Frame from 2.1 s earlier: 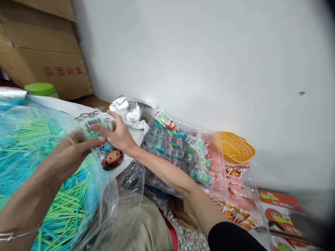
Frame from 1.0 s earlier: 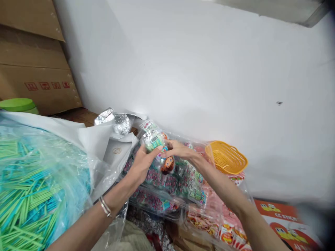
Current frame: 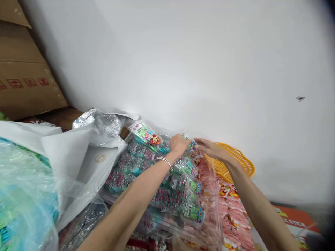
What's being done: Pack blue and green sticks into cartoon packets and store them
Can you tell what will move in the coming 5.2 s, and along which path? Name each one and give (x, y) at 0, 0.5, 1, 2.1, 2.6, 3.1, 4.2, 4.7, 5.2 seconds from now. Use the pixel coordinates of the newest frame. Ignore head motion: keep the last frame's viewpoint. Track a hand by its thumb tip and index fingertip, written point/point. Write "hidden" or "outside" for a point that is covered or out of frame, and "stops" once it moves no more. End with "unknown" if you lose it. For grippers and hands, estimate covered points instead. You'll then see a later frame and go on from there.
bunch of filled cartoon packets: (191, 146) hidden hidden (208, 153) (207, 155) (205, 153) (203, 155) stops
right hand: (193, 146)/(190, 139) (197, 149)/(193, 148) (200, 150)/(199, 152) (218, 149)/(220, 145) (209, 152)/(221, 145) (211, 154)/(226, 146) (209, 168)/(203, 162) (196, 181)/(189, 167) (198, 166)/(192, 158)

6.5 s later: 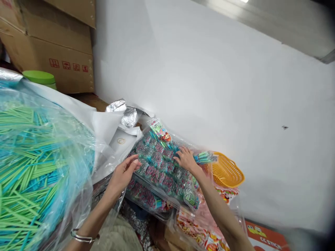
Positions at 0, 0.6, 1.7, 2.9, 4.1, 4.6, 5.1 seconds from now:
left hand: (140, 159)/(139, 156) (139, 160)/(139, 157) (76, 164)/(81, 156) unknown
right hand: (175, 157)/(176, 153) (178, 157)/(182, 156) (187, 166)/(183, 160) (24, 229)/(14, 229) (18, 209)/(19, 196) (19, 208)/(14, 208) (7, 218)/(12, 214)

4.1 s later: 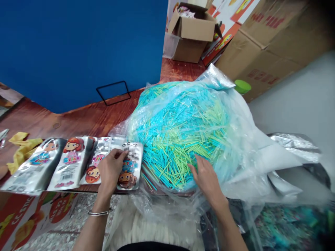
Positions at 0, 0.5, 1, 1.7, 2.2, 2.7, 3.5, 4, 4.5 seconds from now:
cartoon packet with brown-haired character: (130, 166) (126, 158) (138, 152) (151, 156) (159, 157) (166, 161) (169, 161) (176, 167) (172, 169)
bunch of green sticks: hidden hidden hidden hidden (202, 150) (191, 154) (196, 157) (195, 163) (190, 165)
left hand: (127, 151)/(124, 154) (117, 148)/(119, 144) (128, 144)/(131, 145) (143, 147)/(145, 148) (151, 145)/(151, 145) (159, 148)/(160, 148) (165, 148)/(166, 147) (182, 153)/(185, 153) (181, 152)/(182, 158)
right hand: (190, 165)/(191, 157) (186, 160)/(184, 157) (181, 160)/(181, 158) (196, 157)/(191, 158) (201, 152)/(196, 152) (190, 154)/(187, 153) (194, 159)/(190, 157) (191, 164)/(186, 162) (187, 167)/(182, 164)

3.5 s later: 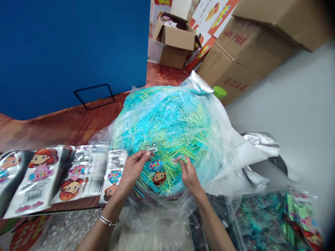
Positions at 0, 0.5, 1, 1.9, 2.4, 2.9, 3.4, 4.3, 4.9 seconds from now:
cartoon packet with brown-haired character: (155, 167) (164, 172) (160, 174) (163, 170) (161, 173) (162, 172) (161, 172) (158, 168) (158, 165)
bunch of green sticks: (183, 160) (182, 165) (177, 168) (174, 156) (176, 154) (181, 154) (176, 158) (164, 162) hidden
left hand: (152, 153)/(153, 152) (168, 157)/(171, 156) (167, 156)/(168, 162) (169, 172)/(165, 167) (168, 174)/(165, 168) (167, 173)/(165, 167) (169, 172)/(166, 166) (160, 160)/(164, 157) (157, 159)/(162, 156)
right hand: (181, 161)/(177, 160) (178, 167)/(173, 166) (174, 170)/(169, 168) (175, 149)/(168, 149) (176, 148)/(177, 146) (183, 148)/(181, 148) (173, 154)/(171, 153) (177, 164)/(171, 156) (176, 162)/(171, 161)

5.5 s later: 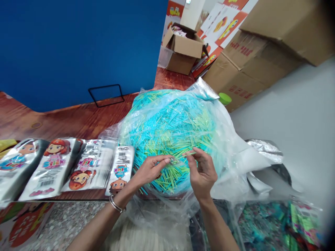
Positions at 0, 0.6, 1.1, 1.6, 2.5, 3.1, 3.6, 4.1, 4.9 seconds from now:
cartoon packet with brown-haired character: (169, 164) (167, 164) (145, 136) (142, 133) stops
cartoon packet with brown-haired character: (121, 171) (121, 171) (121, 171) (121, 171) (109, 171) (102, 160) (119, 164) (121, 166) (157, 174)
bunch of green sticks: hidden hidden hidden hidden hidden (188, 171) (185, 157) (177, 157) (174, 165)
left hand: (170, 160)/(174, 158) (167, 157)/(173, 156) (143, 121)/(148, 123) (125, 143)/(120, 134) (105, 154)/(107, 151) (88, 153)/(83, 144) (105, 153)/(105, 147) (108, 154)/(108, 149) (150, 159)/(152, 157)
right hand: (188, 158)/(191, 149) (176, 163)/(171, 159) (188, 160)/(183, 155) (178, 167)/(177, 163) (184, 172)/(178, 173) (191, 176)/(187, 177) (181, 156)/(178, 155) (176, 157)/(174, 157) (174, 167)/(172, 167)

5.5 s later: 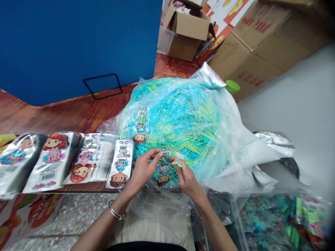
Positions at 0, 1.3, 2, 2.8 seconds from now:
cartoon packet with brown-haired character: (164, 169) (148, 163) (144, 165) (155, 171)
bunch of green sticks: (177, 165) (175, 169) (178, 168) (202, 158)
left hand: (163, 154)/(164, 155) (153, 149)/(152, 152) (153, 153)/(153, 155) (168, 163)/(166, 164)
right hand: (176, 167)/(171, 162) (173, 170)/(167, 168) (176, 170)/(171, 167) (199, 154)/(194, 151)

